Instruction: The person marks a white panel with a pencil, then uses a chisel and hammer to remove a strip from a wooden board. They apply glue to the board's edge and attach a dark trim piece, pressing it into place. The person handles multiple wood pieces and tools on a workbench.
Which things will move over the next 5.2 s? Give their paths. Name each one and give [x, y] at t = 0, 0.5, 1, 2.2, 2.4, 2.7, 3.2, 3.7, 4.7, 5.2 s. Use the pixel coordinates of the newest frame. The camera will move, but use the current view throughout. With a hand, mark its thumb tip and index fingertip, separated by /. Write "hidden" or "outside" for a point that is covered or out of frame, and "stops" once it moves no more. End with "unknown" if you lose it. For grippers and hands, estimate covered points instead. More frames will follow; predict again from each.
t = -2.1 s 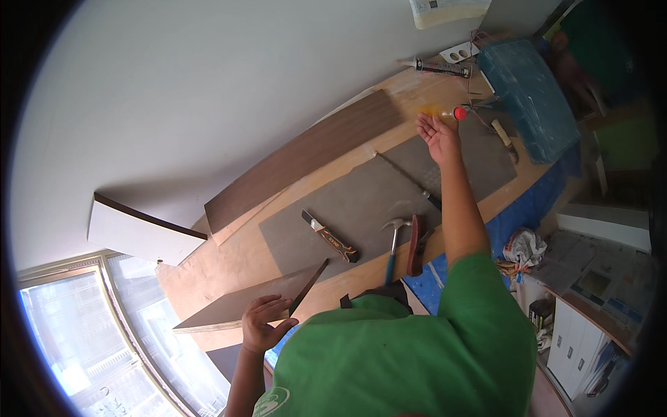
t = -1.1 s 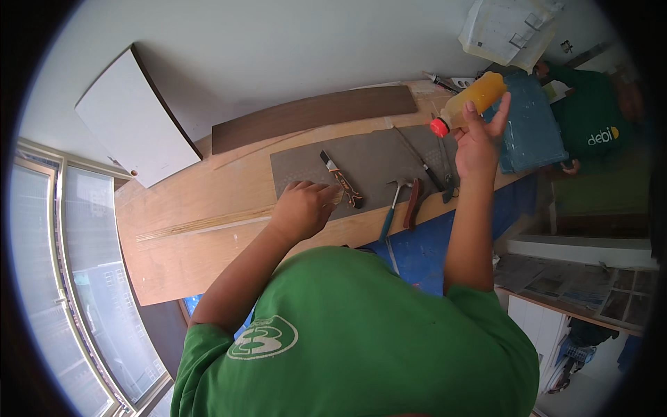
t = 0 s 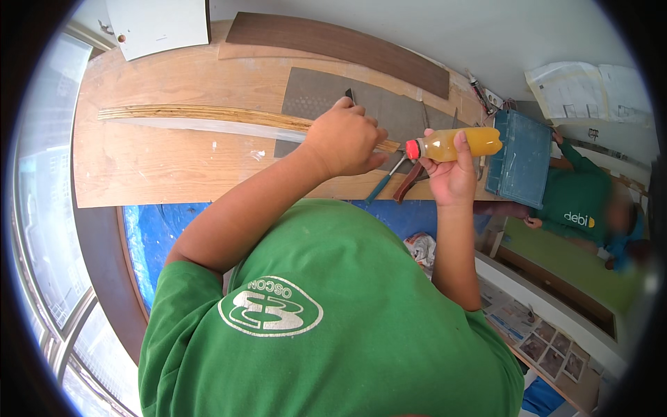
yellow glue bottle with red cap: [459, 144] [451, 150] [444, 159] [447, 156] [445, 152] [454, 151] [451, 148] [462, 152] [475, 151] [469, 148]
brown laminated plywood board: [245, 122] [247, 124] [260, 121] [259, 122] [253, 121] [246, 124] stops
left hand: [379, 158]/[370, 141] [389, 153]/[378, 142] [378, 157]/[385, 154] [373, 156]/[378, 136] [376, 153]/[369, 137] stops
right hand: [463, 134]/[446, 129] [464, 140]/[445, 137] [455, 150]/[436, 146] [457, 149]/[438, 141] [455, 142]/[438, 137] [454, 142]/[446, 135] [450, 138]/[442, 133] [454, 143]/[458, 135] [494, 140]/[477, 128] [504, 137]/[474, 126]

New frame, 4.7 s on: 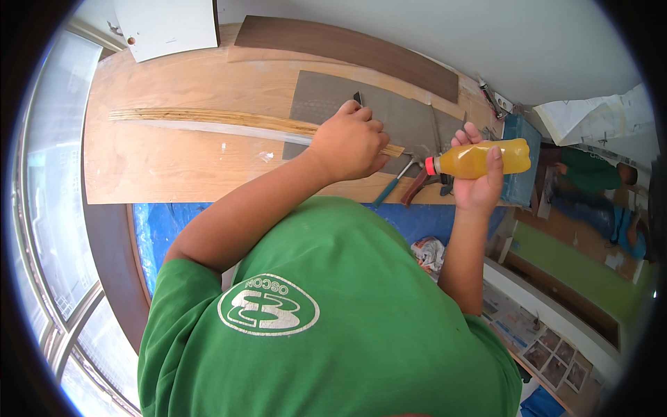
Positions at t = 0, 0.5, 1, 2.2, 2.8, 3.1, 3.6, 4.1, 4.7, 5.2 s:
yellow glue bottle with red cap: [482, 160] [475, 156] [483, 154] [475, 149] [461, 152] [457, 151] [459, 150] [459, 150] [456, 163] [451, 159]
right hand: [501, 149]/[484, 135] [511, 145]/[481, 133] [518, 153]/[481, 132] [494, 141]/[477, 132] [474, 146]/[460, 133] [467, 144]/[455, 134] [465, 143]/[457, 134] [464, 142]/[459, 133] [430, 157]/[455, 140] [425, 150]/[440, 135]

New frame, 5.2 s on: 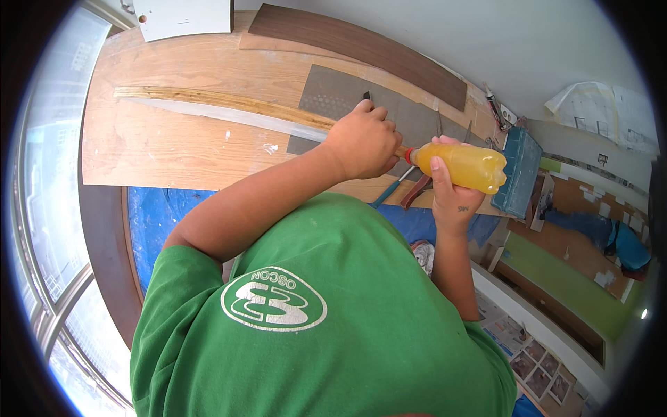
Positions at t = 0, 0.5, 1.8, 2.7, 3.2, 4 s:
yellow glue bottle with red cap: [461, 166] [460, 170] [466, 170] [475, 184] [485, 193] [466, 143]
brown laminated plywood board: [264, 113] [263, 113] [262, 115] [266, 116] [278, 121] [307, 125]
left hand: [391, 161]/[379, 145] [390, 162]/[378, 145] [375, 154]/[408, 119] [374, 154]/[405, 121] [367, 153]/[397, 121] [357, 160]/[358, 145]
right hand: [436, 155]/[451, 142] [434, 158]/[449, 144] [430, 158]/[445, 143] [432, 165]/[446, 152] [474, 181]/[468, 175] [459, 134]/[448, 134]

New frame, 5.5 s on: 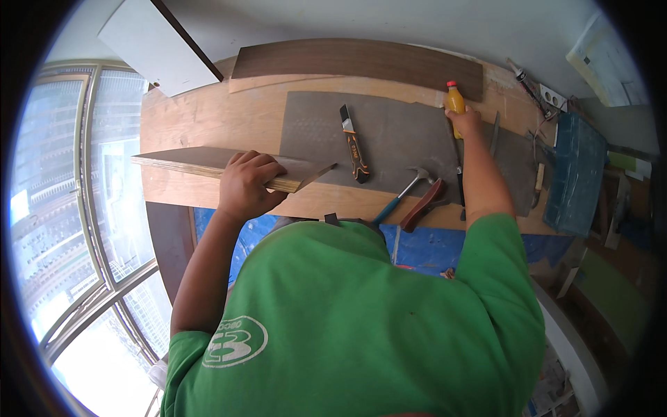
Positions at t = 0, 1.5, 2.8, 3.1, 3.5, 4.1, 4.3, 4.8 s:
yellow glue bottle with red cap: [455, 105] [478, 106] stops
brown laminated plywood board: [235, 165] [211, 171] [202, 171] [212, 167] [226, 185] [245, 201] [248, 200] [251, 202]
left hand: [279, 188]/[279, 174] [286, 191]/[286, 175] [178, 170]/[174, 161] [172, 167]/[168, 159] [170, 187]/[168, 180] [185, 221]/[192, 208] [189, 224]/[195, 210] [193, 227]/[198, 214]
right hand: [450, 112]/[464, 109] [384, 168]/[380, 168] [300, 225]/[302, 222] [315, 227]/[319, 217] [335, 225]/[323, 216] [332, 198]/[329, 197] [335, 192]/[333, 192] [333, 189]/[336, 190]

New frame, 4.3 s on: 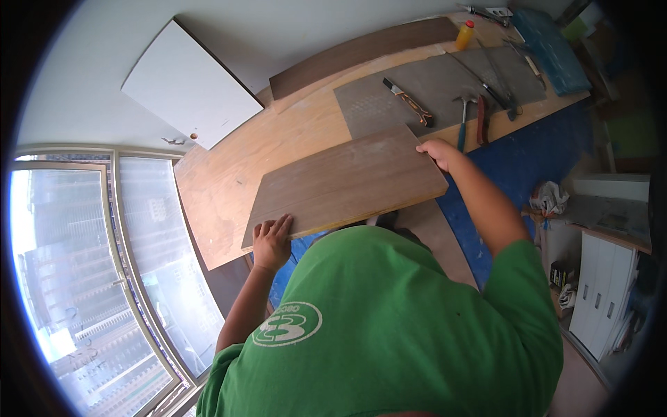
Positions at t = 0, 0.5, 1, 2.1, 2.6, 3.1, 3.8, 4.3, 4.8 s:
brown laminated plywood board: [344, 185] [345, 189] [346, 189] [342, 187] [341, 186] [341, 185] [342, 183] [338, 178] [353, 159]
left hand: [285, 239]/[290, 217] [290, 243]/[293, 223] [291, 243]/[295, 224] [287, 243]/[292, 223] [289, 242]/[293, 222] [286, 242]/[276, 218] [278, 230]/[282, 221] [275, 212]/[278, 204] [290, 166]/[298, 156]
right hand: [415, 146]/[411, 152] [410, 149]/[411, 154] [413, 148]/[410, 155] [424, 154]/[410, 157] [451, 169]/[452, 176] [414, 158]/[412, 164] [420, 153]/[420, 159] [426, 186]/[423, 187] [416, 207]/[418, 209]

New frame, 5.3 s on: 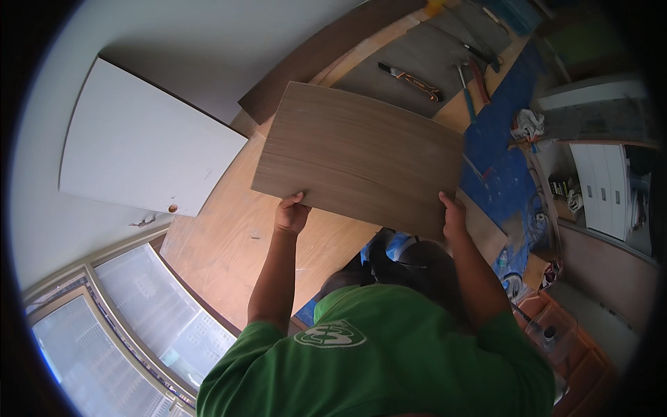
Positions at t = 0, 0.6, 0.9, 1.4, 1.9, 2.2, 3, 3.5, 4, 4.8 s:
left hand: [301, 193]/[300, 177] [293, 183]/[296, 184] [291, 187]/[293, 202] [301, 209]/[299, 225] [316, 227]/[310, 238] [366, 269]/[360, 267] [339, 296]/[345, 279] [385, 269]/[398, 271] [371, 259]/[373, 273] [259, 96]/[249, 90]
right hand: [441, 192]/[439, 191] [434, 188]/[430, 195] [434, 187]/[428, 192] [433, 189]/[429, 194] [440, 190]/[432, 195] [447, 218]/[451, 220] [404, 254]/[410, 260] [410, 254]/[411, 247] [426, 225]/[430, 221] [386, 202]/[408, 156]

